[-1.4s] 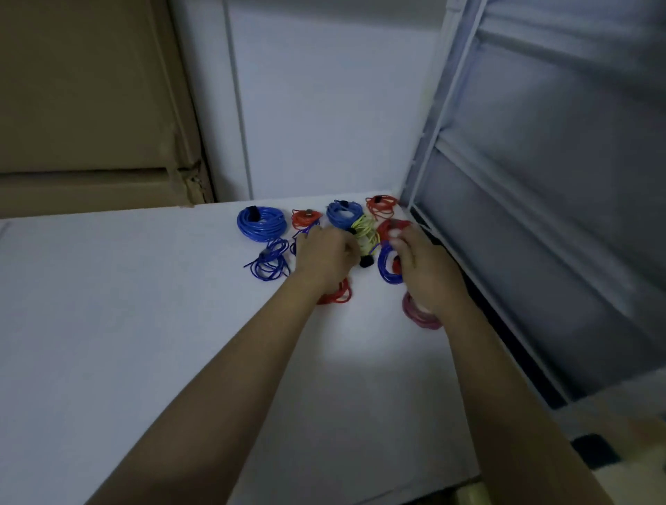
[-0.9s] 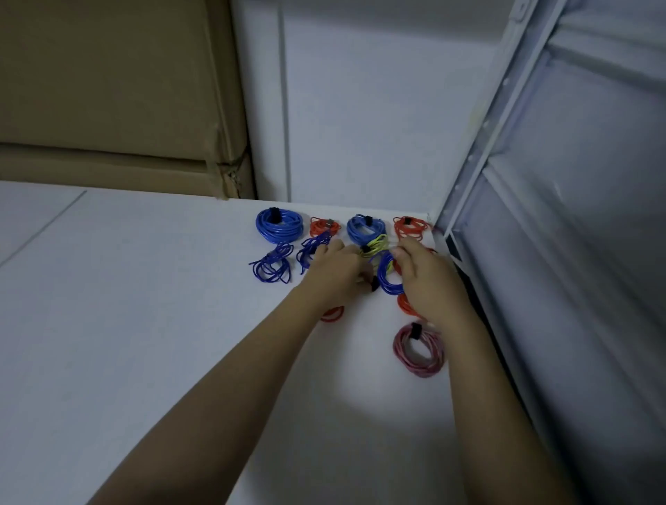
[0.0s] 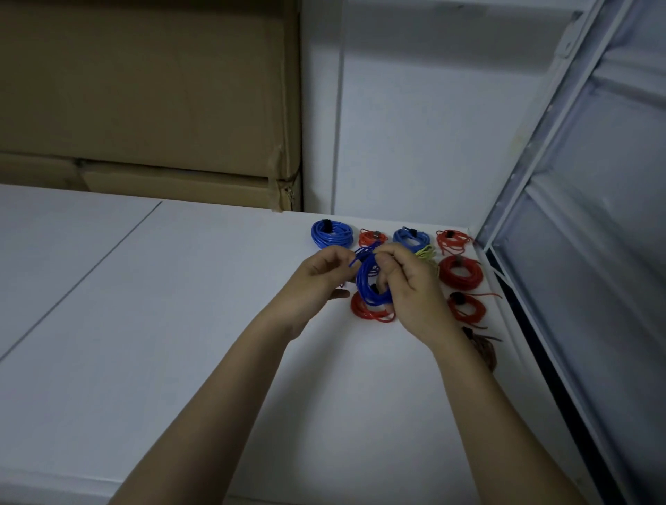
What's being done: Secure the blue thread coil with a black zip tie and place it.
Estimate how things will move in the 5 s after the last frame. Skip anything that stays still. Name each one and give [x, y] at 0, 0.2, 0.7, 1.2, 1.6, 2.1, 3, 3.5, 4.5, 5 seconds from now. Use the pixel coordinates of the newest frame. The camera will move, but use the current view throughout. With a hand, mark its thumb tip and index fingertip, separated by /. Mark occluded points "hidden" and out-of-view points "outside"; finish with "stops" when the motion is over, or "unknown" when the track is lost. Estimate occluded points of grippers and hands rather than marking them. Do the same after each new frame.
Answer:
dark blue thread coil: [375, 278] [385, 275] [359, 298] [369, 307] [368, 315] [357, 320] [339, 315] [330, 300] [338, 296] [342, 299]
black tie strap: [365, 274] [348, 269] [347, 291] [345, 313] [344, 299] [335, 297] [339, 297] [330, 293] [350, 267] [347, 270]
left hand: [355, 264]/[360, 268] [345, 266]/[345, 275] [341, 307]/[354, 293] [339, 318]/[358, 307] [331, 298]/[349, 296] [330, 281]/[331, 262] [338, 287]/[340, 288] [328, 276]/[334, 276] [338, 276]/[344, 269] [339, 277]/[348, 280]
right hand: [380, 252]/[369, 258] [394, 250]/[381, 254] [364, 272]/[350, 276] [370, 282]/[357, 287] [370, 289]/[357, 297] [361, 295]/[348, 303] [351, 284]/[338, 292] [331, 303]/[336, 292] [353, 266]/[347, 262] [349, 261]/[342, 261]

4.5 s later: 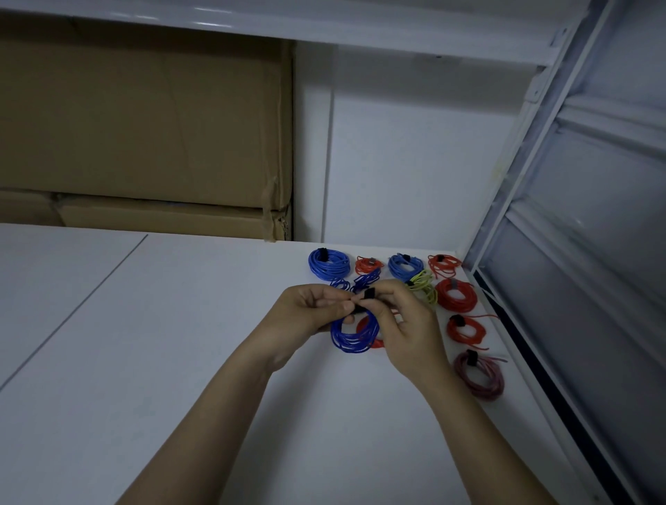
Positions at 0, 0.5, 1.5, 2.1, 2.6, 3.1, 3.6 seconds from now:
dark blue thread coil: [354, 328] [358, 331] [363, 334] [364, 336] [389, 362] [444, 334] [415, 337]
black tie strap: [365, 298] [362, 302] [370, 318] [374, 317] [394, 340] [441, 315] hidden
red thread coil: [370, 332] [370, 332] [370, 332] [370, 332] [381, 333] [389, 334] [383, 335]
left hand: [351, 307]/[358, 300] [352, 308]/[361, 311] [359, 315]/[371, 292] [362, 312]/[368, 308] [389, 341]/[397, 334] [392, 331]/[397, 313] [376, 337]/[371, 322]
right hand: [367, 297]/[361, 293] [363, 292]/[358, 293] [364, 297]/[374, 286] [373, 318]/[359, 322] [400, 340]/[382, 331] [457, 322]/[447, 314] [403, 322]/[414, 316]

